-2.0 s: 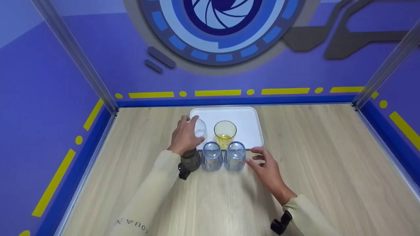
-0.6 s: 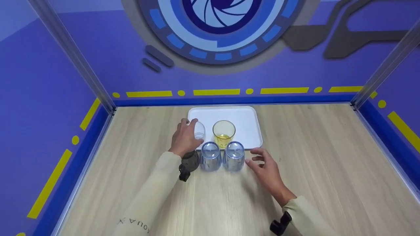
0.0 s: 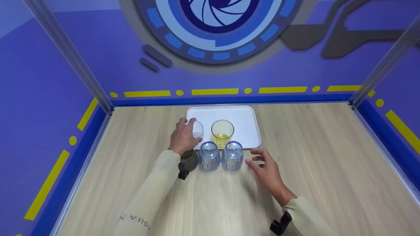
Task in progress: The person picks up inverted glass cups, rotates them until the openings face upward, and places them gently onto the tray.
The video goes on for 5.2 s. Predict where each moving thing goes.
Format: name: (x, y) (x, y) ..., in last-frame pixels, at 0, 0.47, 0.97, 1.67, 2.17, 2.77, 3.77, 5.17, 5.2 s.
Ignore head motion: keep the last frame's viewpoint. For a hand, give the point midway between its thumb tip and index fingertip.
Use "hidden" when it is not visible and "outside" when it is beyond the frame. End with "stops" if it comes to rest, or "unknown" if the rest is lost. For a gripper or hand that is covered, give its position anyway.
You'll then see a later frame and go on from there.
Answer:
left hand: (201, 131) (201, 130) (202, 130) (198, 132) (196, 136) (195, 139) (194, 144) (195, 153) (195, 153)

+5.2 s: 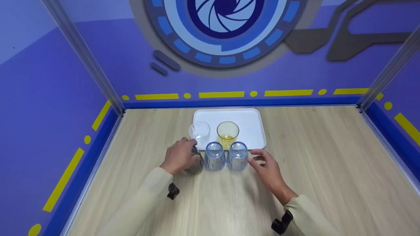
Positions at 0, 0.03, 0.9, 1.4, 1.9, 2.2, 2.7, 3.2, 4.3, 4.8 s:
dark grey glass cup: (195, 161) (195, 161) (195, 161) (195, 161) (194, 159) (195, 158) (195, 156) (197, 155) (206, 153) (211, 154)
left hand: (200, 152) (200, 152) (201, 153) (201, 153) (201, 152) (201, 151) (201, 148) (201, 148) (208, 145) (212, 145)

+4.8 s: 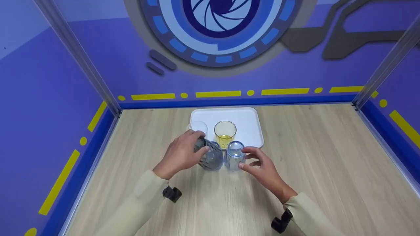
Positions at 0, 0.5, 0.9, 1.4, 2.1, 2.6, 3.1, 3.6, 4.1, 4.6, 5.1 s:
dark grey glass cup: (209, 153) (213, 154) (216, 155) (222, 155) (226, 155) (229, 155) (230, 154) (230, 154) (231, 152) (232, 152) (236, 157)
left hand: (209, 145) (212, 144) (215, 145) (217, 145) (222, 145) (223, 145) (224, 144) (224, 144) (223, 143) (223, 145) (225, 147)

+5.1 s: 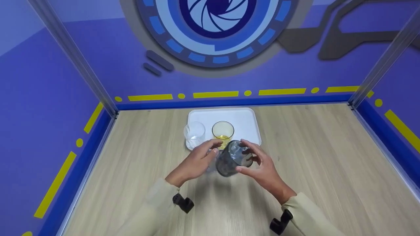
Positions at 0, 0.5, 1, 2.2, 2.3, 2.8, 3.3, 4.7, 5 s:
dark grey glass cup: (234, 158) (235, 160) (233, 164) (231, 165) (231, 165) (229, 164) (226, 159) (219, 140) (218, 136)
left hand: (222, 148) (229, 151) (233, 162) (236, 162) (235, 162) (234, 160) (230, 155) (222, 140) (221, 136)
right hand: (241, 156) (241, 156) (240, 159) (239, 160) (239, 159) (241, 153) (245, 150) (249, 151) (248, 153)

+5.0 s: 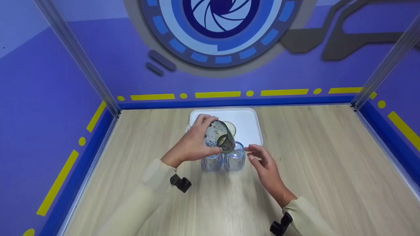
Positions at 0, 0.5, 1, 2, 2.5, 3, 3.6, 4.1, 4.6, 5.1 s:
dark grey glass cup: (220, 136) (217, 130) (215, 125) (212, 115) (210, 112) stops
left hand: (223, 136) (219, 129) (218, 124) (216, 114) (214, 112) stops

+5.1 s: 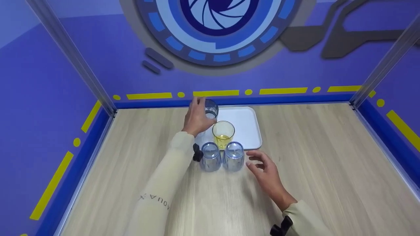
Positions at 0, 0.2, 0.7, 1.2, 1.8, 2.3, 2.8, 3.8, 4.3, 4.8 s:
left hand: (214, 110) (214, 109) (215, 111) (215, 112) (215, 113) (213, 114) (212, 115) (211, 115) stops
right hand: (249, 159) (251, 159) (253, 160) (255, 161) (258, 160) (258, 159) (258, 160) (258, 160) (255, 160) (253, 158)

